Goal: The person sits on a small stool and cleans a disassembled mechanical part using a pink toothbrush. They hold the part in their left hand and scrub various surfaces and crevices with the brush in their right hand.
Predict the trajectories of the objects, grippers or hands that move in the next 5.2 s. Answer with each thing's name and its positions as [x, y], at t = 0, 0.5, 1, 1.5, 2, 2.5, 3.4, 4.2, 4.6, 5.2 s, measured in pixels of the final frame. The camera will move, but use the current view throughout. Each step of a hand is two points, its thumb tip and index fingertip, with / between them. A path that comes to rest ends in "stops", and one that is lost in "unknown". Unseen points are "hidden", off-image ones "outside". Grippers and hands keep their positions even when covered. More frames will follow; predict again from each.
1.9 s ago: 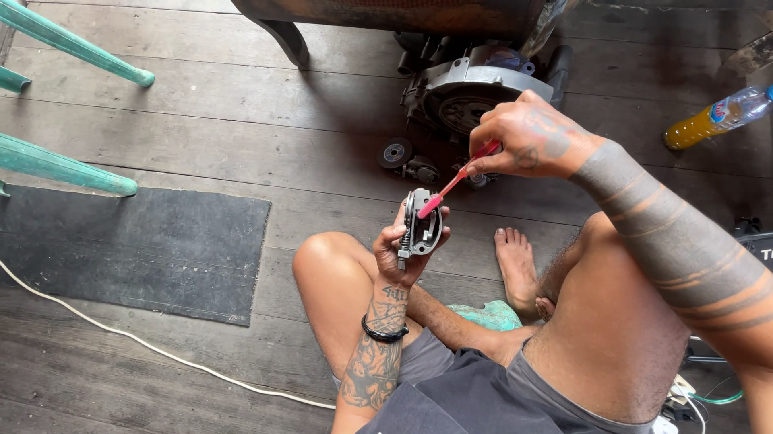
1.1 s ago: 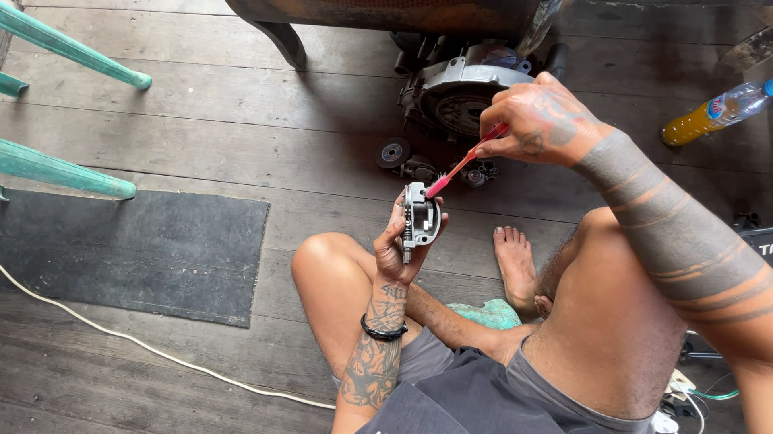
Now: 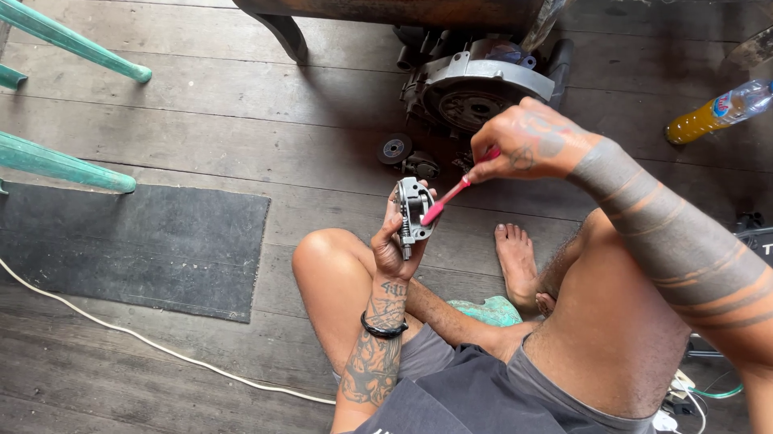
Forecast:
pink toothbrush: [460, 186] [458, 180] [463, 197] [450, 191] [454, 191] [474, 183] [452, 201] [451, 190] [447, 194] [463, 192]
left hand: [399, 215]/[402, 182] [403, 217]/[401, 184] [411, 220]/[391, 187] [399, 217]/[390, 187] [408, 217]/[390, 185] [405, 221]/[391, 182] [427, 226]/[403, 189] [406, 217]/[387, 183] [410, 218]/[391, 185] [416, 223]/[397, 187]
right hand: [473, 181]/[482, 170] [474, 175]/[483, 167] [477, 190]/[499, 191] [466, 184]/[474, 181] [471, 185]/[486, 186] [500, 171]/[510, 170] [456, 199]/[475, 195] [468, 184]/[482, 180] [456, 190]/[474, 184] [488, 186]/[502, 189]

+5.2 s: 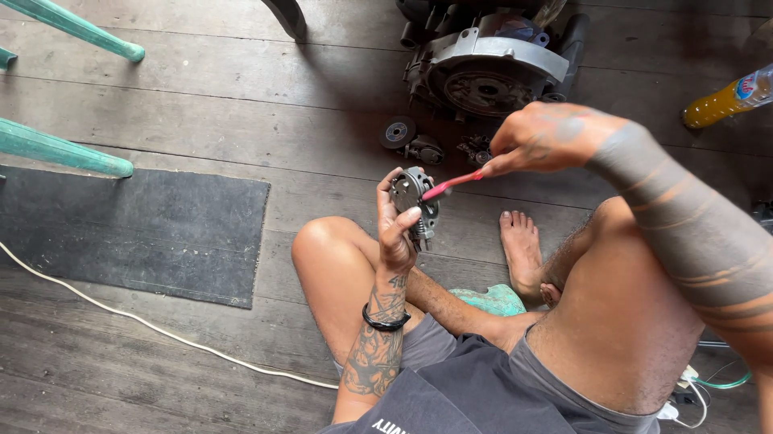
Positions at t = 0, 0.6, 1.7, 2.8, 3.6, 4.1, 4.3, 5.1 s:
small metal housing with spring: [415, 201] [411, 202] [419, 204] [417, 202] [419, 205] [419, 204] [420, 206] [433, 210]
pink toothbrush: [465, 178] [478, 182] [465, 185] [472, 180] [480, 190] [473, 180] [472, 198] [470, 191]
left hand: [415, 211]/[396, 172] [408, 208]/[391, 172] [421, 213]/[401, 174] [416, 216]/[400, 170] [419, 218]/[404, 171] [417, 219]/[402, 172] [418, 220]/[405, 173] [414, 207]/[437, 175]
right hand: [491, 171]/[507, 174] [499, 171]/[531, 180] [478, 179]/[504, 185] [499, 172]/[529, 176] [507, 180]/[534, 182] [499, 171]/[526, 176] [499, 187]/[519, 186] [484, 180]/[485, 173]

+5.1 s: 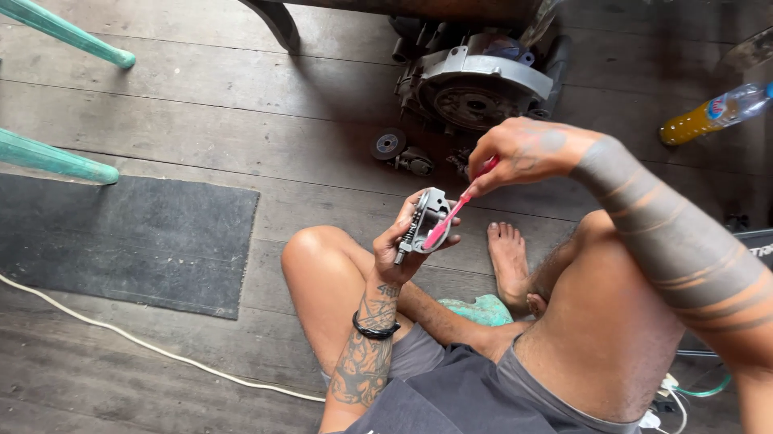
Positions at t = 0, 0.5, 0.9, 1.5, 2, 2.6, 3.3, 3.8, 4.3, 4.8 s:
small metal housing with spring: [424, 223] [423, 220] [418, 215] [402, 214] [396, 211] [397, 211] [418, 217] [422, 219] [419, 216] [392, 212]
pink toothbrush: [460, 205] [467, 173] [454, 203] [446, 205] [431, 211] [431, 214] [442, 191] [447, 195] [451, 185] [436, 210]
left hand: [406, 219]/[428, 189] [409, 220]/[417, 186] [422, 223]/[404, 187] [414, 222]/[381, 188] [404, 219]/[373, 188] [406, 219]/[375, 189] [414, 211]/[409, 186] [411, 210]/[418, 191] [412, 210]/[406, 185] [403, 217]/[370, 190]
right hand: [474, 195]/[475, 188] [485, 161]/[488, 157] [468, 192]/[481, 190] [465, 196]/[477, 205] [443, 204]/[458, 208] [445, 209]/[462, 216] [457, 184]/[458, 172] [464, 188]/[464, 178] [470, 176]/[476, 168] [452, 205]/[465, 204]

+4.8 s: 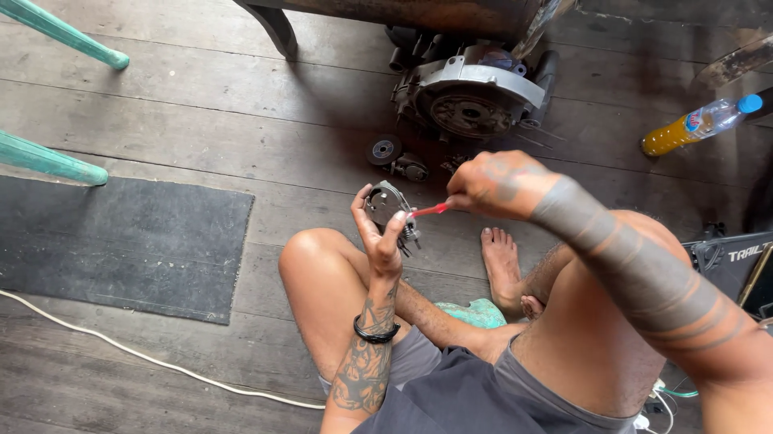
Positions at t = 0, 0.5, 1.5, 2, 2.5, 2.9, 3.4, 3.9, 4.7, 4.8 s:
small metal housing with spring: [390, 212] [407, 213] [436, 260] [432, 291] [432, 322] [416, 322] [423, 182] [440, 155] [415, 175] [410, 175]
pink toothbrush: [434, 210] [453, 190] [485, 209] [533, 190] [519, 253] [481, 264] [474, 89] [499, 98] [471, 127] [464, 140]
left hand: [402, 216]/[369, 190] [402, 207]/[395, 183] [425, 245]/[438, 227] [409, 290]/[445, 256] [411, 324]/[418, 295] [398, 329]/[410, 291] [412, 186]/[431, 145] [437, 155]/[440, 121] [419, 155]/[408, 137] [418, 157]/[403, 138]
right hand: [449, 205]/[461, 205] [464, 176]/[471, 174] [504, 197]/[512, 185] [571, 183]/[579, 171] [535, 254]/[551, 239] [486, 268]/[514, 236] [490, 95]/[531, 76] [511, 102]/[526, 89] [476, 132]/[502, 112] [466, 151]/[494, 123]

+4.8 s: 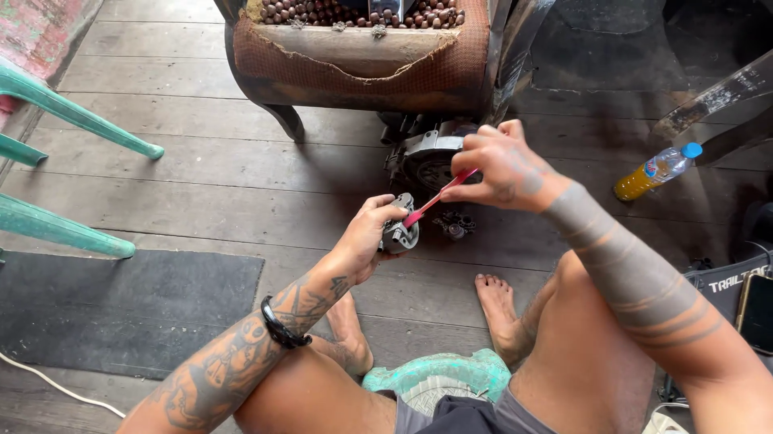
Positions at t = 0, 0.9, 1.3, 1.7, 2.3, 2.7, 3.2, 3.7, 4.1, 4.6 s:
small metal housing with spring: [400, 225] [400, 227] [390, 233] [383, 234] [393, 234] [391, 227] [390, 227] [385, 225] [377, 223] [370, 224]
pink toothbrush: [441, 194] [445, 198] [435, 191] [434, 190] [424, 198] [432, 188] [447, 169] [448, 169] [465, 137] [472, 116]
left hand: [404, 209]/[393, 197] [402, 205]/[399, 198] [391, 210]/[384, 203] [385, 212]/[379, 206] [398, 211]/[388, 207] [391, 207]/[383, 203] [383, 213]/[393, 200] [381, 221]/[383, 202] [376, 214]/[372, 201] [367, 202]/[363, 199]
right hand: [443, 202]/[464, 180] [450, 200]/[471, 186] [438, 194]/[457, 178] [439, 193]/[458, 174] [423, 208]/[441, 188] [436, 189]/[459, 174] [456, 172]/[474, 165] [458, 169]/[476, 176] [477, 139]/[492, 159] [487, 119]/[493, 139]

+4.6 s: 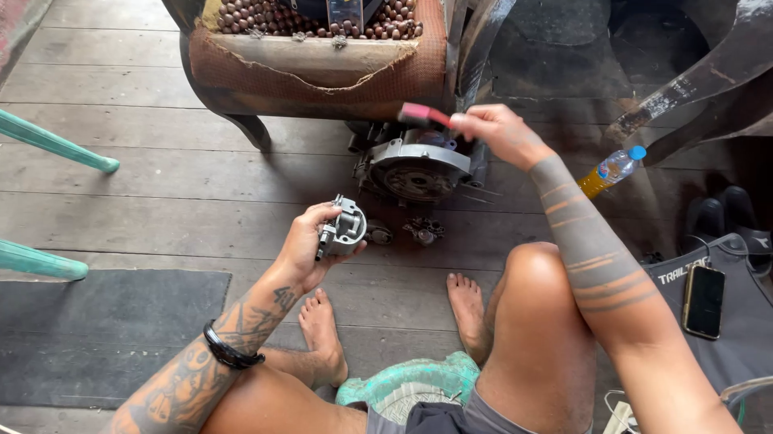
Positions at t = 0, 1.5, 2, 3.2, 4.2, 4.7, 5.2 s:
small metal housing with spring: [343, 228] [366, 226] [371, 222] [360, 218] [336, 203] [345, 213] [347, 210]
pink toothbrush: [441, 118] [418, 169] [414, 185] [414, 184] [408, 186] [408, 184] [406, 202]
left hand: [338, 205]/[335, 203] [356, 204]/[361, 203] [356, 197]/[364, 192] [356, 206]/[355, 187] [322, 194]/[320, 168] [343, 205]/[339, 177] [339, 201]/[338, 177]
right hand: [456, 120]/[463, 140] [422, 168]/[452, 157] [424, 185]/[430, 180] [428, 178]/[439, 172] [421, 188]/[433, 168] [415, 189]/[430, 168] [413, 202]/[428, 189]

